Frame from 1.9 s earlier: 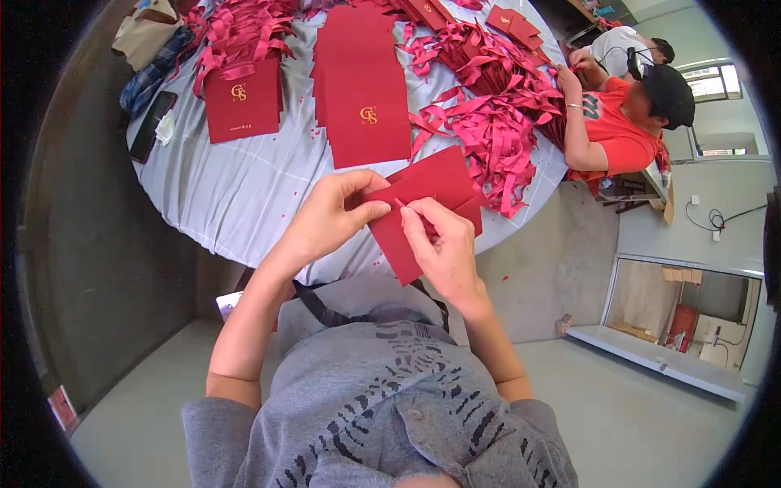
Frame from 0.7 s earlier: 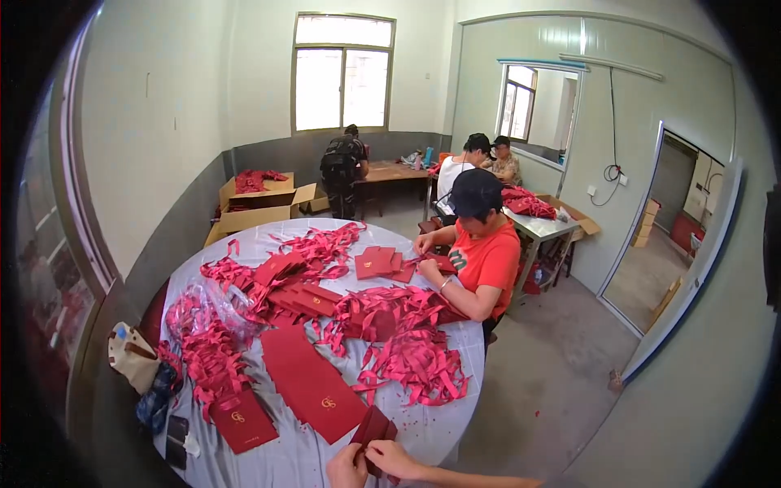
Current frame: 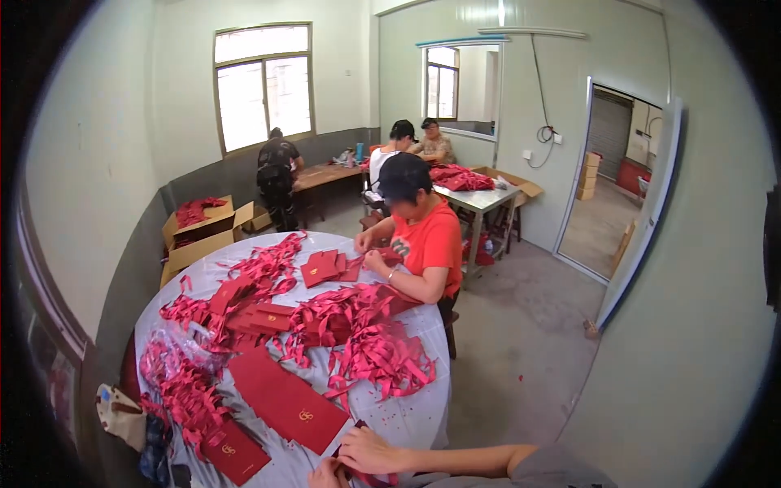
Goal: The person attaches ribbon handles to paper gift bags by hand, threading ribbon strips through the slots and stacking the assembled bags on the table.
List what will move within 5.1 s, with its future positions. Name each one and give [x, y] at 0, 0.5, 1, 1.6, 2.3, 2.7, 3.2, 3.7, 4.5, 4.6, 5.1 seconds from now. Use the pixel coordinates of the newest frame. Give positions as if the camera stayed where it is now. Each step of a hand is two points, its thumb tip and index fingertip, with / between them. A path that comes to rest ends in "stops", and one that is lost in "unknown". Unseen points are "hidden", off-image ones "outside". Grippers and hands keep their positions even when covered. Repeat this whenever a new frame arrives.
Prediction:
red paper gift bag: [356, 454] [344, 464] [354, 455] [352, 470] [356, 480] [333, 467] [338, 465] [343, 469] [337, 459] [339, 458] [350, 461]
pink ribbon strip: [378, 481] [379, 475] [372, 454] [313, 460] [345, 464] [335, 463] [350, 461] [347, 461] [367, 475] [369, 474] [347, 464]
left hand: [340, 468]/[337, 457] [344, 468]/[340, 455] [358, 466]/[356, 460] [330, 465]/[326, 461] [328, 468]/[325, 467] [311, 467]/[308, 462] [321, 472]/[317, 475] [321, 473]/[315, 466] [328, 462]/[323, 458] [328, 459]/[324, 455] [331, 447]/[331, 443]
right hand: [341, 457]/[345, 453] [343, 454]/[343, 453] [312, 437]/[314, 435] [309, 434]/[308, 429] [337, 467]/[342, 461] [364, 458]/[365, 457] [402, 437]/[398, 434] [382, 435]/[376, 434] [362, 456]/[353, 457] [360, 456]/[352, 455] [350, 440]/[349, 437]

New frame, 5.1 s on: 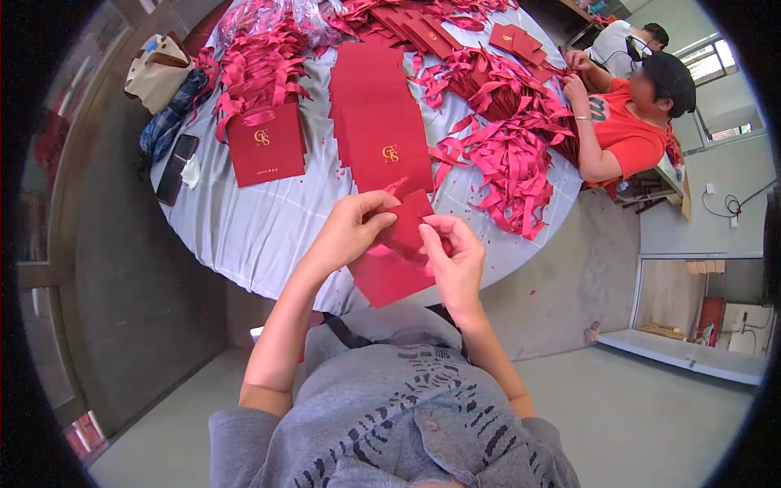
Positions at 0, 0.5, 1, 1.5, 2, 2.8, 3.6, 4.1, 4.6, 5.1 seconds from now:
red paper gift bag: [395, 251] [412, 262] [419, 268] [422, 266] [422, 261] [411, 235] [395, 234] [391, 235] [396, 232] [400, 232]
pink ribbon strip: [390, 254] [400, 269] [405, 281] [408, 281] [408, 279] [424, 289] [370, 208] [421, 245] [412, 246] [420, 211]
left hand: [392, 218]/[395, 214] [407, 230]/[416, 221] [411, 235]/[422, 225] [412, 237]/[424, 223] [415, 240]/[424, 222] [417, 236]/[423, 220] [402, 241]/[405, 224] [400, 238]/[403, 226] [399, 240]/[406, 231] [409, 246]/[406, 233]
right hand: [422, 230]/[423, 224] [442, 236]/[450, 230] [443, 247]/[452, 243] [444, 247]/[453, 245] [439, 247]/[450, 243] [431, 239]/[438, 239] [419, 237]/[424, 223] [417, 223]/[418, 220] [416, 186]/[418, 186] [423, 213]/[406, 202]

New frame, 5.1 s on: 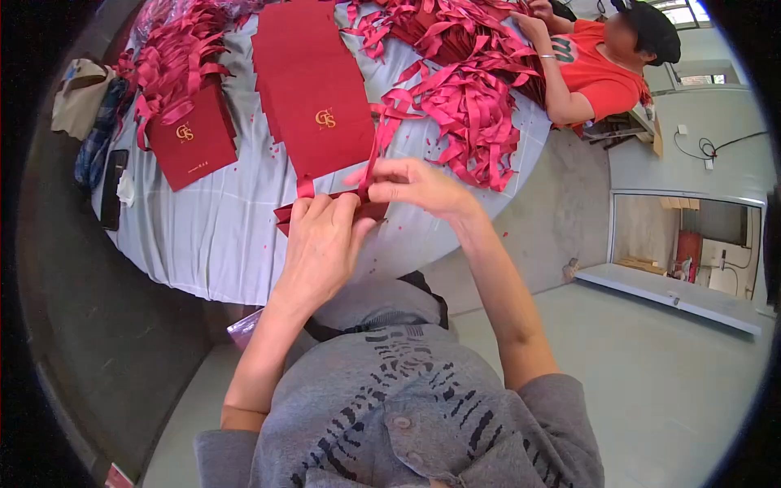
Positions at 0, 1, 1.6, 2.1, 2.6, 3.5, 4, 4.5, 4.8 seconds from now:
red paper gift bag: [348, 210] [350, 209] [345, 218] [347, 234] [350, 238] [343, 255] [368, 250] [368, 258] [361, 258]
pink ribbon strip: [367, 181] [371, 155] [343, 213] [345, 224] [349, 225] [340, 226] [367, 240] [366, 242] [361, 245]
left hand: [361, 224]/[355, 210] [362, 213]/[355, 214] [284, 182]/[282, 179] [326, 196]/[326, 203] [311, 186]/[318, 192] [323, 195]/[329, 200] [332, 204]/[335, 208] [328, 217]/[329, 221] [328, 211]/[323, 213]
right hand: [371, 183]/[351, 172] [365, 188]/[356, 184] [367, 165]/[363, 176] [366, 179]/[364, 186] [376, 193]/[374, 201] [348, 237]/[348, 227] [391, 208]/[381, 211] [396, 204]/[389, 209] [389, 213]/[388, 218]

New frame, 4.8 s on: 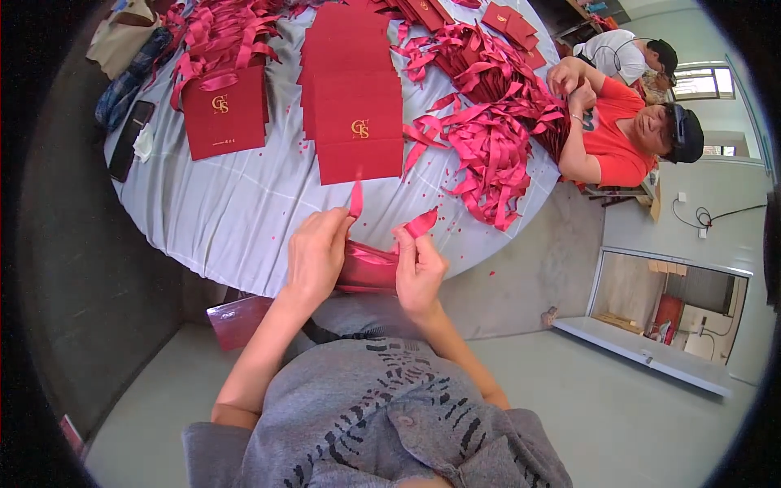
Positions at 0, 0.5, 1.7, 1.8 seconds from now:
pink ribbon strip: [371, 256] [370, 251] [356, 221] [356, 222]
left hand: [348, 218]/[342, 218] [342, 214]/[338, 208] [372, 272]/[380, 230] [372, 272]/[381, 231]
right hand: [402, 232]/[399, 236] [404, 223]/[398, 226] [386, 191]/[399, 192] [377, 191]/[388, 191]

